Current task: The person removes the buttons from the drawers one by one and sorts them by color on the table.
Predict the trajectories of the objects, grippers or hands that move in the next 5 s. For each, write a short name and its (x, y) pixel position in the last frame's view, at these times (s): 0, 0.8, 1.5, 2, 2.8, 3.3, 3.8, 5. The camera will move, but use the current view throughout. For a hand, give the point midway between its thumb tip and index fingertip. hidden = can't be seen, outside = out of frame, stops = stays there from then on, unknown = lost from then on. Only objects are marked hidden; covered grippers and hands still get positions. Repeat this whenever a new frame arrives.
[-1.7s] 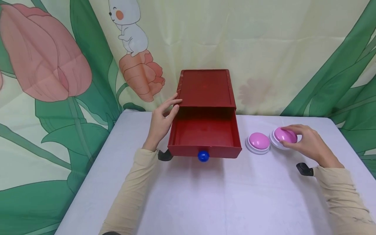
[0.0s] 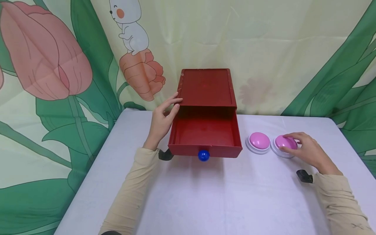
right hand: (284, 143) (282, 136) (274, 132) (265, 134) (245, 140) (240, 145) (232, 152) (208, 159)

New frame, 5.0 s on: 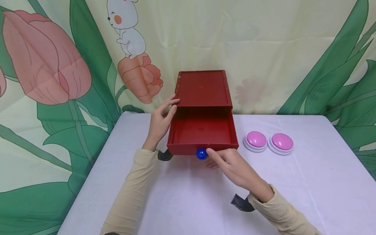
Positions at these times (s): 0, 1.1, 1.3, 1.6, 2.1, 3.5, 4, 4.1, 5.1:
red drawer with blue knob: (203, 134) (202, 133) (202, 131) (202, 130) (202, 127) (201, 121) (202, 118) (202, 118) (203, 115)
right hand: (205, 157) (201, 153) (201, 151) (201, 148) (201, 144) (201, 130) (201, 125) (202, 125) (202, 119)

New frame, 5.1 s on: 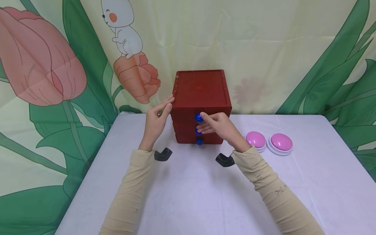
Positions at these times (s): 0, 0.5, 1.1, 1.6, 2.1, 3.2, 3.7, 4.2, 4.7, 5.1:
red drawer with blue knob: (196, 129) (196, 129) (196, 129) (196, 129) (198, 128) (200, 132) (200, 134) (200, 136) stops
right hand: (200, 120) (204, 121) (206, 129) (202, 134) (200, 134) (199, 139) (200, 143) (199, 145) (199, 148) (200, 151)

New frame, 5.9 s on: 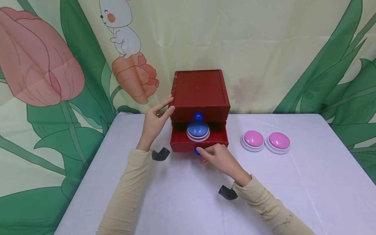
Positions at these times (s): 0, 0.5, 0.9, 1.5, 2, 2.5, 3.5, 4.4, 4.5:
right hand: (198, 155) (199, 158) (199, 162) (200, 164) (203, 160) (205, 153) (203, 140) (198, 136) (197, 135)

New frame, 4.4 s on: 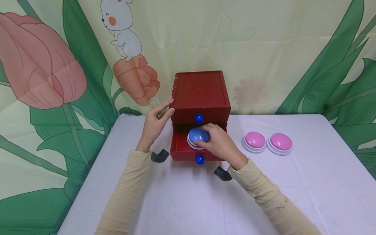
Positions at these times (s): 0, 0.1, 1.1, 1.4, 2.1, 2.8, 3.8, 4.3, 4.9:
blue button with white base: (199, 138) (198, 138) (197, 139) (197, 138) (200, 138) (207, 135) (224, 130) (234, 130) (246, 134)
right hand: (199, 137) (198, 136) (196, 139) (196, 138) (198, 137) (207, 135) (226, 128) (235, 128) (247, 132)

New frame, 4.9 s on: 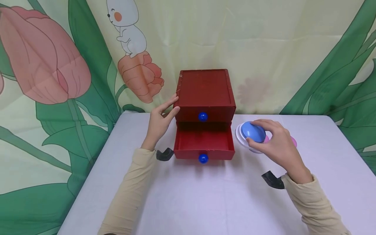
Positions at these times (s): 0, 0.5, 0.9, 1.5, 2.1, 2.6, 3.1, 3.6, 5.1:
blue button with white base: (251, 134) (257, 140) (261, 145) (263, 152) (265, 160) (264, 163) (264, 162) (264, 163) hidden
right hand: (252, 132) (257, 138) (262, 144) (264, 150) (265, 158) (264, 161) (264, 162) (260, 154) (235, 151)

